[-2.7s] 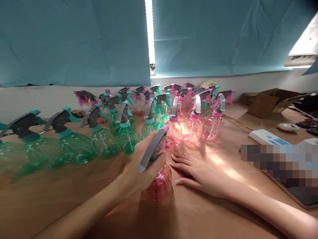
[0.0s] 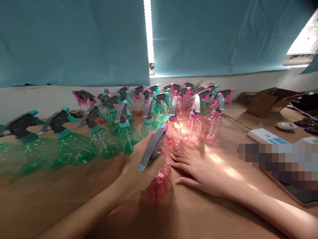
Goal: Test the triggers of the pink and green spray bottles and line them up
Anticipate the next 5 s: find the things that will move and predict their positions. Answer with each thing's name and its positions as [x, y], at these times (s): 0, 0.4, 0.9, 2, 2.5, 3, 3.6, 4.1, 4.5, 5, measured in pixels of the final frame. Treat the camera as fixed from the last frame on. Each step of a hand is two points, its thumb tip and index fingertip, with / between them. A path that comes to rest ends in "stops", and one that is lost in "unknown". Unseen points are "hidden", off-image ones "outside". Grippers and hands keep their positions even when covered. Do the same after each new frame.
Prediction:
pink spray bottle with grey trigger head: [157, 171] [158, 170] [159, 170] [239, 146] [238, 121] [234, 120] [233, 127] stops
green spray bottle with grey trigger head: [8, 158] [8, 158] [8, 158] [8, 158] [8, 158] [8, 158] [8, 158] [8, 158] [8, 158] outside
left hand: [161, 153]/[159, 153] [161, 152]/[162, 150] [162, 150]/[165, 146] [260, 148]/[235, 120] [219, 163]/[221, 150] [217, 162]/[219, 150] [169, 171]/[173, 162] [39, 192]/[43, 185] [3, 165]/outside [9, 162]/outside
right hand: [178, 184]/[168, 164] [177, 184]/[168, 164] [181, 186]/[170, 163] [232, 164]/[232, 142] [230, 124]/[238, 111] [225, 129]/[234, 111] [183, 188]/[171, 180] [93, 211]/[79, 203] [41, 206]/[19, 202] [32, 207]/[26, 188]

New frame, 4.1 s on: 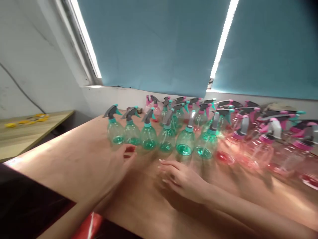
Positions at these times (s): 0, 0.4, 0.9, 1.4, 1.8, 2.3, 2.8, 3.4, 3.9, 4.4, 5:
green spray bottle with grey trigger head: [115, 129] [115, 129] [113, 132] [111, 147] [133, 159] [194, 174] [231, 187] [221, 166] [222, 168] [226, 169] [225, 168]
left hand: [136, 153]/[135, 150] [117, 130]/[105, 125] [117, 129]/[108, 125] [117, 145]/[110, 137] [140, 161]/[129, 147] [207, 193]/[191, 167] [259, 170]/[251, 161] [230, 150]/[232, 143] [231, 154]/[235, 152] [235, 154]/[236, 150] [235, 154]/[238, 144]
right hand: [167, 181]/[159, 171] [134, 162]/[127, 155] [126, 161]/[123, 148] [132, 163]/[129, 153] [147, 176]/[145, 158] [191, 198]/[190, 163] [232, 219]/[220, 167] [238, 197]/[226, 171] [235, 190]/[224, 171] stops

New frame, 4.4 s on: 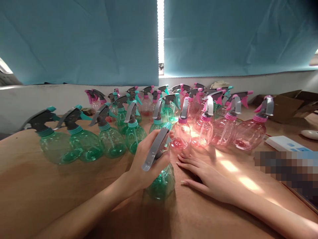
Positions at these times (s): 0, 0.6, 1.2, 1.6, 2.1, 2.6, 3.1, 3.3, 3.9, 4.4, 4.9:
left hand: [167, 151]/[168, 146] [169, 150]/[172, 137] [169, 149]/[173, 137] [167, 150]/[171, 141] [168, 150]/[172, 140] [166, 153]/[169, 152] [168, 151]/[170, 147] [167, 150]/[169, 145] [168, 150]/[170, 146] [168, 149]/[172, 140] [168, 150]/[172, 140]

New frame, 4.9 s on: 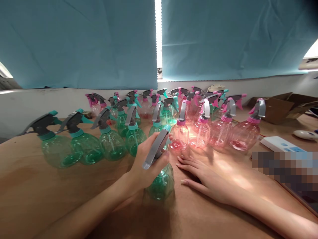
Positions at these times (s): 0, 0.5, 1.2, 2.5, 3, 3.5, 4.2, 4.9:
green spray bottle with grey trigger head: [159, 172] [159, 171] [159, 172] [161, 169] [161, 169] [161, 169] [163, 167] [166, 166]
left hand: [167, 151]/[171, 142] [168, 151]/[168, 149] [166, 152]/[168, 151] [167, 147]/[170, 139] [168, 148]/[169, 144] [168, 148]/[169, 146] unknown

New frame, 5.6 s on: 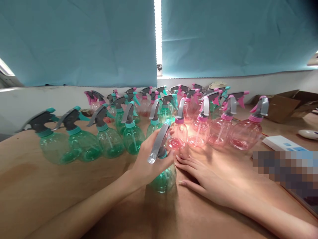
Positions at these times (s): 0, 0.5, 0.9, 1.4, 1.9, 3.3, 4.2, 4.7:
green spray bottle with grey trigger head: [161, 165] [161, 165] [161, 166] [162, 166] [160, 167] [148, 174] outside [10, 168]
left hand: [173, 150]/[174, 133] [172, 152]/[174, 132] [171, 151]/[173, 132] [169, 153]/[173, 139] [168, 153]/[170, 144] [162, 162]/[155, 136] [4, 206]/outside [16, 165]/[4, 157]
right hand: [181, 185]/[173, 163] [181, 184]/[174, 165] [181, 184]/[174, 165] [181, 184]/[174, 166] [182, 184]/[174, 165] [148, 200]/[152, 171] [12, 198]/[38, 164] [21, 166]/[55, 140]

